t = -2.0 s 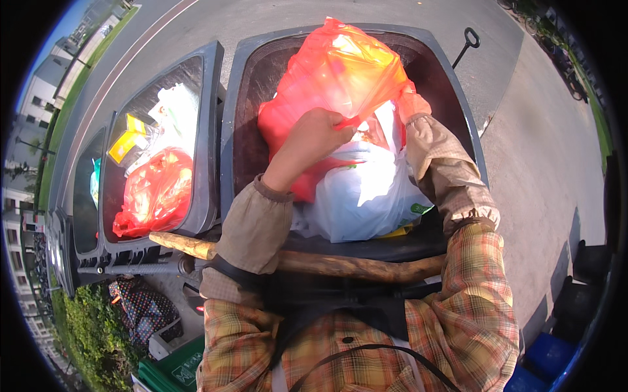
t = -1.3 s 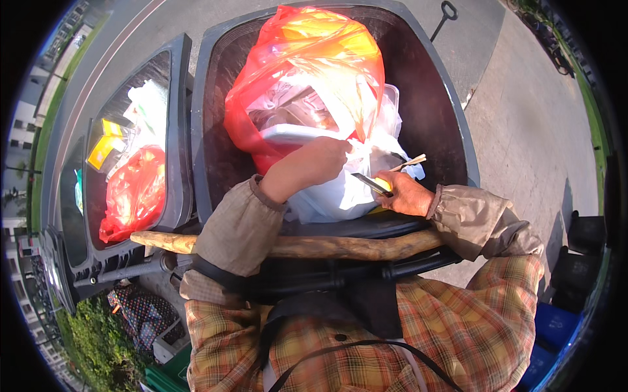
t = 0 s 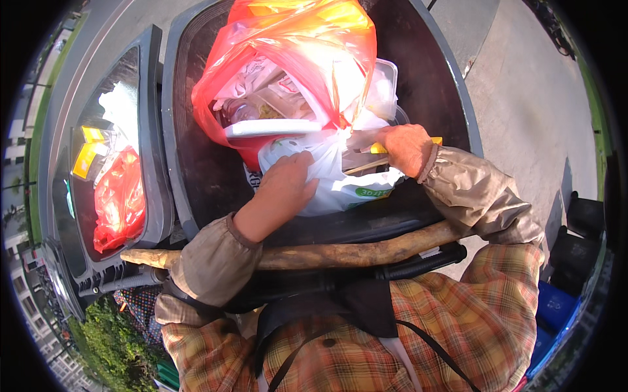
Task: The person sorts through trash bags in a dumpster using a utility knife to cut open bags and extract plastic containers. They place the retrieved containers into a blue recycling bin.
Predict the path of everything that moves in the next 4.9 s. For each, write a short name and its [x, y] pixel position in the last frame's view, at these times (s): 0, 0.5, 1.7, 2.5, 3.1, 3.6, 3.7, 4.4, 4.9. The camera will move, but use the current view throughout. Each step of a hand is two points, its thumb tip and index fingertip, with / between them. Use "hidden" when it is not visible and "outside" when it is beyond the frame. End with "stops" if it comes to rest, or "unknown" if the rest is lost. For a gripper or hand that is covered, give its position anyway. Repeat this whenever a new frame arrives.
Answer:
yellow utility knife: [385, 147] [386, 120] [374, 158] [372, 157] [360, 148] [367, 142] [365, 145] [427, 113] [379, 188]
white plastic bag with green print: [334, 174] [340, 171] [331, 180] [337, 174] [336, 177] [333, 177] [333, 177] [315, 171] [315, 171]
clear square plastic bottle: hidden hidden hidden hidden [310, 148] [298, 151] [300, 151] [262, 95] [289, 146]
left hand: [314, 182]/[309, 164] [325, 177]/[311, 152] [311, 176]/[319, 164] [317, 173]/[311, 158] [308, 162]/[304, 145] [317, 177]/[311, 178] [324, 175]/[314, 178] [193, 92]/[195, 95] [169, 188]/[176, 154]
right hand: [388, 152]/[382, 143] [384, 144]/[374, 117] [359, 160]/[320, 143] [372, 159]/[357, 137] [366, 156]/[352, 131] [366, 155]/[363, 132] [364, 153]/[362, 131] [401, 104]/[400, 104] [347, 165]/[339, 137]

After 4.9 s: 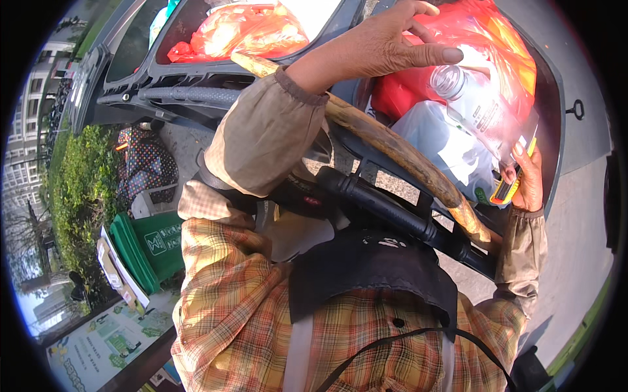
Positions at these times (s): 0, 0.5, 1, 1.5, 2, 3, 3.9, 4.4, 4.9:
yellow utility knife: [516, 174] [478, 173] [316, 213] [510, 152] [510, 151] [566, 162] [470, 179] [490, 171] [475, 173]
white plastic bag with green print: [444, 152] [444, 152] [444, 152] [444, 152] [446, 150] [438, 152] [423, 159] [410, 164] [415, 169]
clear square plastic bottle: [481, 106] [406, 182] [265, 215] hidden hidden hidden hidden hidden hidden
wooden chopsticks: [506, 181] [506, 181] [506, 181] [506, 181] [506, 181] [540, 134] [506, 143] stops
left hand: [448, 45]/[435, 35] [293, 235]/[310, 199] [270, 177]/[270, 167] [311, 214]/[314, 192] [473, 173]/[484, 171] [466, 179]/[474, 171] [412, 164]/[422, 147] [403, 167]/[409, 158] [409, 162]/[411, 161]
right hand: [514, 145]/[510, 128] [438, 203]/[449, 138] [314, 235]/[274, 189] [491, 145]/[491, 131] [499, 162]/[510, 152] [561, 164]/[562, 157] [469, 199]/[473, 175] [459, 198]/[462, 176] [468, 195]/[476, 172]

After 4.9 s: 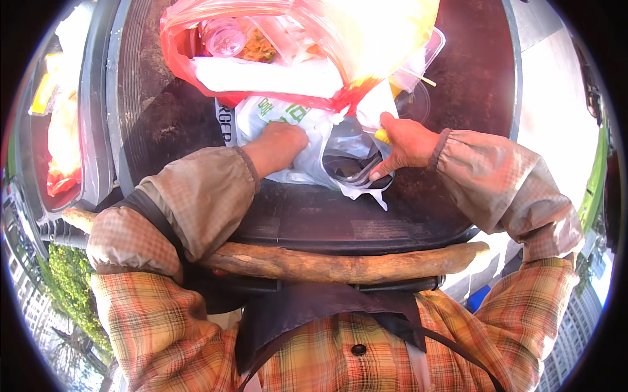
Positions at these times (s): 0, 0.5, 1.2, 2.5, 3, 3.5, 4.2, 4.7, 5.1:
yellow utility knife: [382, 136] [374, 139] [353, 119] [540, 198] [510, 185] [469, 123] [217, 226] [228, 108] [235, 98]
white plastic bag with green print: [309, 147] [308, 140] [305, 138] [294, 133] [317, 141] [306, 146] [275, 196] stops
clear rectangular food container with lid: [353, 162] [353, 151] [363, 151] [455, 179] [464, 140] outside [101, 166] [115, 119] [127, 134]
left hand: [289, 153]/[291, 151] [284, 149]/[289, 147] [331, 194]/[356, 177] [321, 167]/[328, 141] [348, 165]/[332, 156] [356, 233]/[344, 219] [115, 204]/[138, 137] [150, 172]/[89, 131] [142, 185]/[90, 115]
right hand: [375, 175]/[385, 130] [381, 160]/[382, 125] [356, 154]/[356, 140] [516, 207]/[523, 186] [498, 167]/[500, 160] [486, 29]/[464, 26] [166, 231]/[182, 204] [187, 128]/[208, 125] [198, 115]/[209, 99]

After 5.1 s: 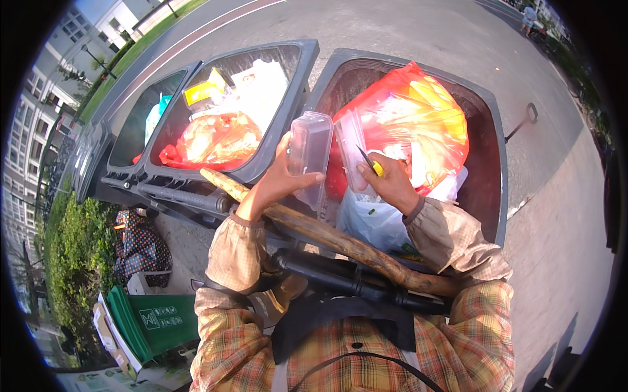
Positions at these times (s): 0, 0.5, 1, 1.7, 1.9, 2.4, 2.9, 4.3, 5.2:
yellow utility knife: [376, 168] [374, 169] [371, 223] [452, 199] [463, 167] [479, 176] hidden [429, 162] [377, 141]
clear rectangular food container with lid: [314, 157] [338, 144] [362, 181] [391, 160] [397, 161] [389, 183] [372, 156] [274, 130] [309, 132]
clear rectangular plastic tub: [453, 182] [453, 182] [453, 182] [446, 187] [447, 189] [446, 166] [396, 163] [296, 135] [335, 128]
clear round plastic container: hidden hidden hidden hidden hidden hidden hidden [313, 108] [353, 115]
left hand: [320, 179]/[290, 134] [339, 166]/[337, 137] [348, 195]/[354, 178] [378, 173]/[388, 158] [383, 159]/[388, 155] [383, 160]/[389, 153] [380, 157]/[385, 149] [278, 135]/[285, 128] [301, 129]/[315, 123]
right hand: [360, 167]/[362, 165] [353, 170]/[355, 171] [356, 239]/[350, 222] [455, 178]/[454, 182] [461, 167]/[465, 172] [462, 152]/[460, 161] [445, 201]/[445, 204] [419, 169]/[416, 159] [376, 150]/[383, 142]

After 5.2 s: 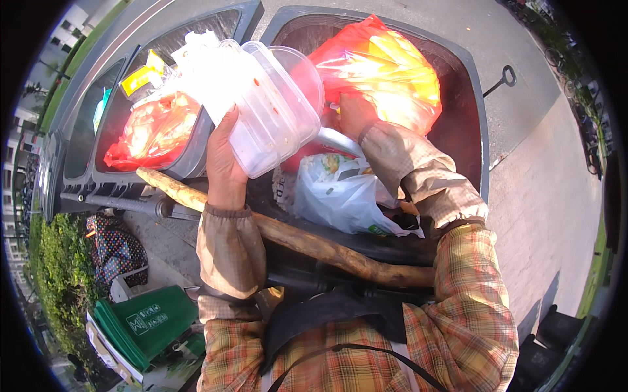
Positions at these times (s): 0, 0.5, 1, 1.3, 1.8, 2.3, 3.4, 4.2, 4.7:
yellow utility knife: [334, 106] [385, 108] [503, 202] [507, 206] [367, 150] [368, 113] [326, 123] [496, 121] [528, 171]
red plastic trash bag: [371, 80] [384, 88] stops
clear rectangular food container with lid: [245, 108] [265, 103] [274, 100] [273, 101] [235, 111] hidden hidden hidden [269, 91]
clear rectangular plastic tub: [277, 98] [291, 97] [302, 100] [302, 95] [274, 94] hidden hidden hidden [297, 81]
clear round plastic container: [297, 80] [314, 84] [325, 83] [328, 80] [307, 74] hidden hidden hidden hidden
small clear plastic tub: [364, 119] [364, 115] [455, 205] [450, 199] [332, 108] [317, 95] hidden hidden hidden
clear bottle with blue cap: hidden hidden hidden hidden hidden hidden hidden [416, 99] [469, 74]
left hand: [234, 106]/[253, 95] [247, 101]/[254, 89] [253, 101]/[260, 86] [256, 101]/[270, 89] [254, 104]/[273, 90] unknown
right hand: [333, 116]/[341, 107] [389, 120]/[391, 100] [469, 208]/[457, 193] [474, 200]/[470, 185] [342, 134]/[339, 129] [336, 101]/[316, 88] [329, 133]/[332, 126] [462, 119]/[457, 107] [536, 152]/[519, 116]

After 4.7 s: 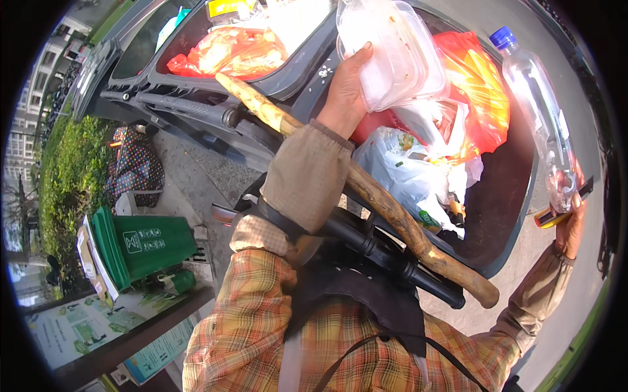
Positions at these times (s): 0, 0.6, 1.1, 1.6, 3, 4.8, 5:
yellow utility knife: [562, 208] [253, 138] [255, 224] [474, 112] hidden [522, 109] [516, 115]
red plastic trash bag: [461, 98] [461, 98] [461, 98] [449, 96] [459, 87] [441, 95] [441, 95]
clear rectangular food container with lid: [383, 54] [396, 7] [416, 58] [372, 42] [365, 61] [308, 45] [318, 41]
clear rectangular plastic tub: [410, 57] hidden hidden hidden [400, 55] [353, 48] [357, 47]
clear bottle with blue cap: [540, 113] [250, 202] [246, 230] hidden hidden hidden hidden
flat clear plastic lid: hidden hidden hidden hidden hidden [501, 64] [498, 81]
left hand: [369, 49]/[379, 41] [384, 41]/[380, 32] [375, 46]/[369, 37] [357, 46]/[361, 38] [352, 53]/[364, 49] [330, 46]/[338, 38] [334, 48]/[342, 41]
right hand: [573, 192]/[567, 162] [262, 177]/[247, 151] [257, 242]/[256, 217] [470, 116]/[465, 110] [398, 98]/[399, 90] [506, 109]/[510, 105] [513, 115]/[518, 113]

